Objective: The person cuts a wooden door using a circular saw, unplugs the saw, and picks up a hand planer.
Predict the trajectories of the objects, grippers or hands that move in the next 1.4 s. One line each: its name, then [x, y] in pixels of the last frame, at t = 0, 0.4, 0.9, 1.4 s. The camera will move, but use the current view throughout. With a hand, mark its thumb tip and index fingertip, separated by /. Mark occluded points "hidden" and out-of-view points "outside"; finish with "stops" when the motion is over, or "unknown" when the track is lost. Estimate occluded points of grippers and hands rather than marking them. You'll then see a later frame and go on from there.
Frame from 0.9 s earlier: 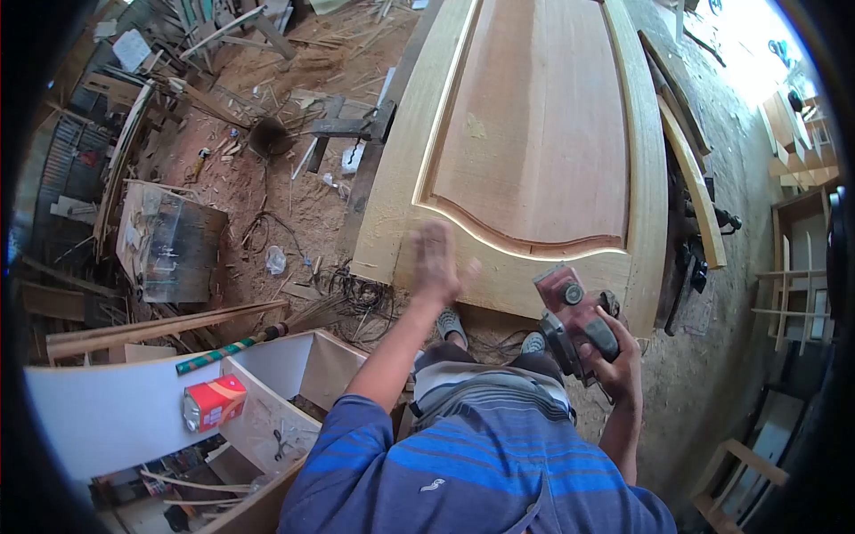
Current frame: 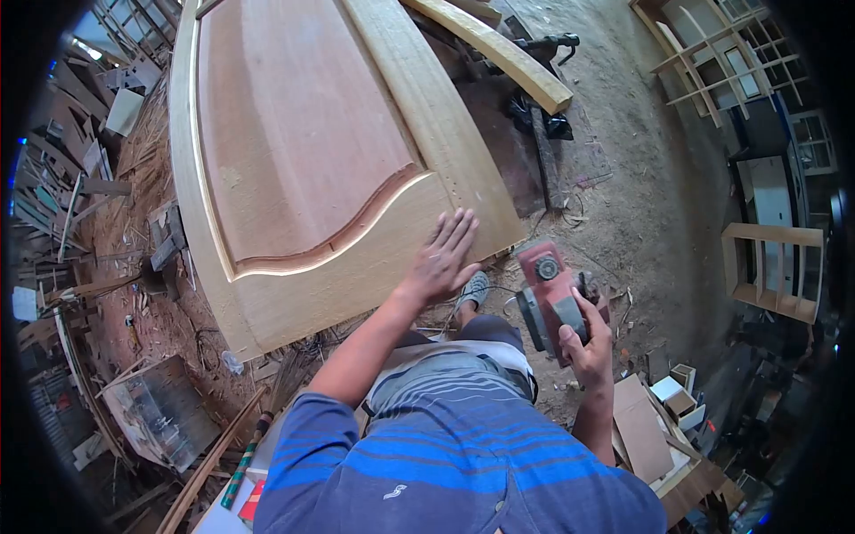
red electric hand planer: [553, 299] [524, 279] [492, 261] [474, 226]
left hand: [476, 262]/[467, 215] [415, 239]/[387, 201] stops
right hand: [563, 327]/[573, 295] [545, 299]/[540, 311] [514, 274]/[512, 296] [496, 233]/[498, 260]

